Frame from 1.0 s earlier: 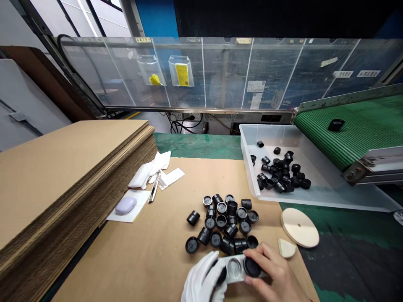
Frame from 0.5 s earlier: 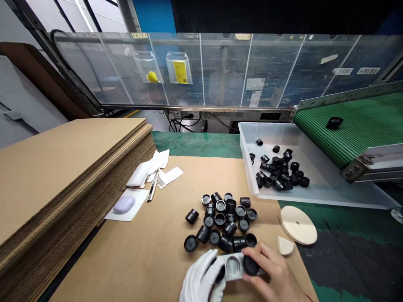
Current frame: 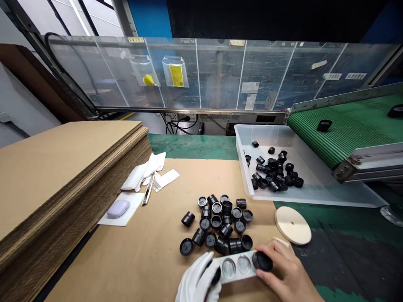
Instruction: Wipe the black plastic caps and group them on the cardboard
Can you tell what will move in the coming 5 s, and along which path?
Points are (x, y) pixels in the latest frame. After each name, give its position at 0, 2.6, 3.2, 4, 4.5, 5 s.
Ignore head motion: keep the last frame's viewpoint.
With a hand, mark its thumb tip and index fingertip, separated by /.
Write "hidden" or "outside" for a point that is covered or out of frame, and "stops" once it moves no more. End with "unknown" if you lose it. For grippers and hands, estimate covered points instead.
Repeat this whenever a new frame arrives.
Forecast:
metal four-hole gauge block: (236, 266) (236, 266) (236, 266) (241, 277) stops
black plastic cap: (263, 261) (231, 273) (232, 274) (234, 277) stops
right hand: (260, 267)/(255, 250) (238, 282)/(225, 260) (234, 281)/(226, 263) (230, 291)/(236, 267) (226, 288)/(237, 269) (233, 296)/(229, 260)

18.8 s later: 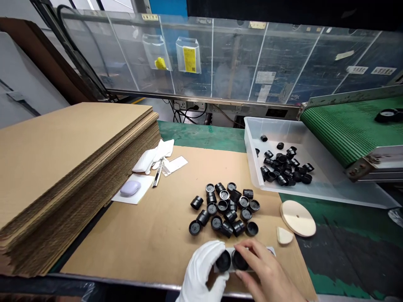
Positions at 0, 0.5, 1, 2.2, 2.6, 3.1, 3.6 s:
black plastic cap: (240, 258) (241, 260) (256, 260) (258, 261) (257, 259) (257, 259) (261, 257)
right hand: (247, 270)/(234, 250) (248, 270)/(233, 251) (262, 267)/(251, 247) (264, 268)/(255, 250) (262, 268)/(251, 252) (261, 267)/(250, 251) (265, 264)/(254, 246)

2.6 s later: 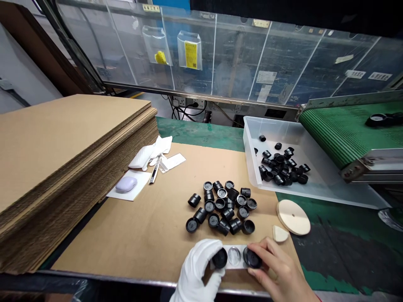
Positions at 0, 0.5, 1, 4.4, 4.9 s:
right hand: (257, 265)/(247, 249) (257, 264)/(246, 249) (260, 262)/(251, 243) (271, 173)/(270, 168) (269, 173)/(269, 169)

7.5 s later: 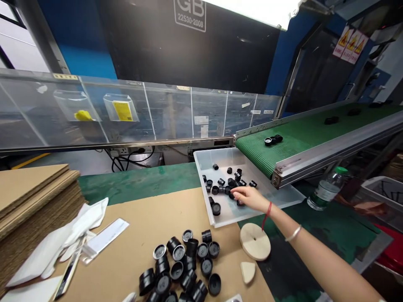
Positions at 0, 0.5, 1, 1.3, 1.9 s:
black plastic cap: hidden (237, 204) (239, 277) outside outside
right hand: (234, 194)/(232, 191) (232, 203)/(232, 200) (239, 284)/(237, 270) outside outside

